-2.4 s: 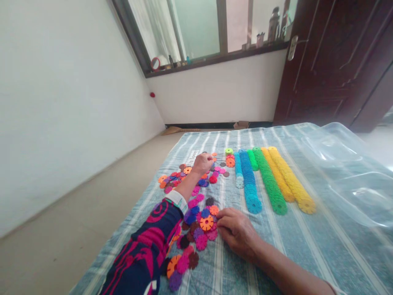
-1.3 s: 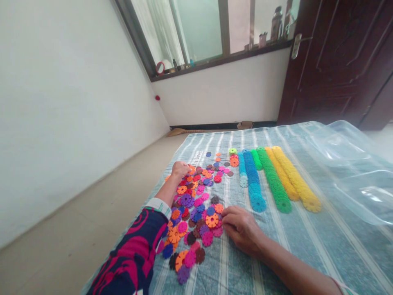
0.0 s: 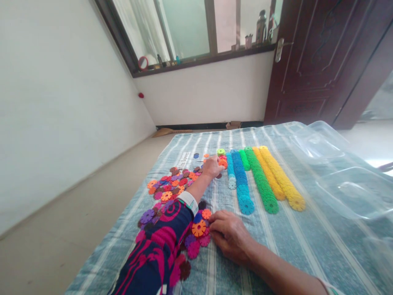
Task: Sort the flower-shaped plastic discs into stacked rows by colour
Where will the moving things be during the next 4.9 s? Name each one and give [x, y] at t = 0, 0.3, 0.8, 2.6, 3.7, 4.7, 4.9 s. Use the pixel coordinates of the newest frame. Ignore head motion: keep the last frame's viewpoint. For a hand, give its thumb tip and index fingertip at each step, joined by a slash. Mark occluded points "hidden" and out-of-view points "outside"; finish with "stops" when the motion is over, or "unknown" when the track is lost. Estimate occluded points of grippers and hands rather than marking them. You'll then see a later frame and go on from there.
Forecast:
orange flower disc: [152, 184] [152, 184] [152, 184] hidden [223, 163] [224, 166] [224, 166]
left hand: [222, 168]/[220, 164] [223, 168]/[220, 164] [215, 165]/[213, 163] unknown

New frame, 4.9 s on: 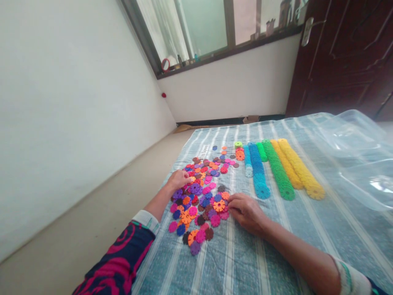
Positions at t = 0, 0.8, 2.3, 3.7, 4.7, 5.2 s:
orange flower disc: [191, 179] [188, 174] [240, 152] [241, 155] hidden hidden
orange flower disc: hidden hidden hidden [200, 174] [240, 153] [239, 154]
left hand: [193, 180]/[189, 183] [186, 173]/[185, 174] [234, 152]/[237, 153] [197, 176]/[196, 176] [236, 155]/[237, 154] [235, 156]/[237, 156]

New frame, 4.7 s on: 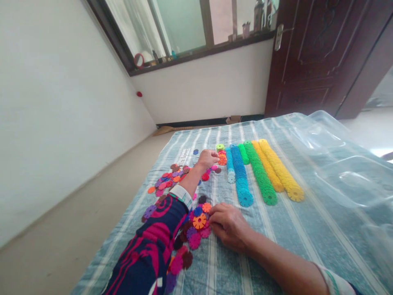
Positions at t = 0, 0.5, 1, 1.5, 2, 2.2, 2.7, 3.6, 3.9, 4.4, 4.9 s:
left hand: [218, 160]/[220, 160] [218, 161]/[220, 161] [198, 171]/[200, 173] [182, 198]/[180, 197] [177, 203]/[178, 199] [178, 202]/[177, 198] [173, 202]/[172, 200] [207, 169]/[206, 169] [219, 162]/[219, 160] [217, 159]/[218, 159] [202, 200]/[201, 202]

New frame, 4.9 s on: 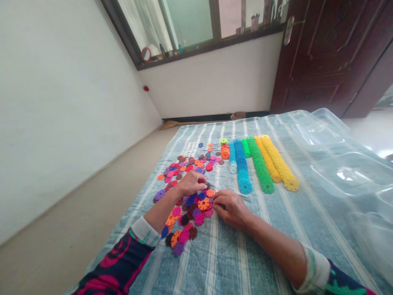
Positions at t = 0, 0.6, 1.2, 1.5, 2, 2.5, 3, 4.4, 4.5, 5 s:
orange flower disc: [203, 203] [203, 203] [202, 205] [204, 198] [224, 154] [224, 154] [221, 157] stops
orange flower disc: [176, 238] [176, 238] [176, 238] [176, 238] [176, 238] [176, 238] [176, 238] [182, 241] [182, 240] [212, 172]
left hand: [205, 186]/[204, 188] [169, 182]/[171, 184] [158, 183]/[162, 182] [164, 181]/[166, 182] [171, 175]/[169, 174] [171, 177]/[170, 176] [173, 178]/[173, 177] stops
right hand: [214, 205]/[214, 211] [211, 214]/[209, 205] [209, 208]/[208, 206] [209, 203]/[206, 204] [229, 153]/[229, 158] [228, 151]/[229, 155] [203, 190]/[203, 194] [182, 249]/[186, 238] [184, 242]/[186, 240] [216, 169]/[214, 172]

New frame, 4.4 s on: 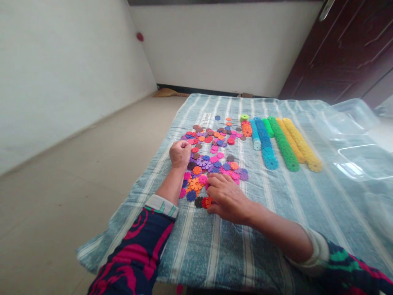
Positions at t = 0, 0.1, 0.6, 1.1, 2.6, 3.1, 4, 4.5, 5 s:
orange flower disc: [208, 202] [208, 201] [238, 142] [244, 129] stops
right hand: [207, 209]/[210, 200] [209, 203]/[211, 202] [241, 140]/[239, 143] [248, 128]/[245, 129] [239, 141]/[238, 141] [240, 141]/[240, 143] [245, 137]/[249, 137] [245, 134]/[247, 133] [240, 141]/[239, 139]

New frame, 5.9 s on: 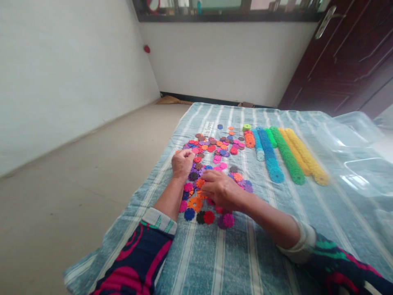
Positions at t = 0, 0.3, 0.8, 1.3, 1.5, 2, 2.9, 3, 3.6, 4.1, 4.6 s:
orange flower disc: [201, 195] [236, 151] [249, 138] [250, 143] [250, 143] [250, 143] [250, 143] [250, 143] hidden hidden hidden
orange flower disc: hidden [202, 191] [202, 191] [202, 191] [202, 191] [201, 197] [227, 161] [230, 157] [249, 143] stops
right hand: [201, 192]/[204, 198] [237, 149]/[236, 152] [252, 137]/[250, 140] [252, 139]/[249, 140] [240, 151]/[239, 154] [201, 203]/[204, 198] [219, 168]/[219, 174] [234, 154]/[232, 161] [253, 140]/[251, 144] [229, 168]/[232, 175] [189, 212]/[195, 201]

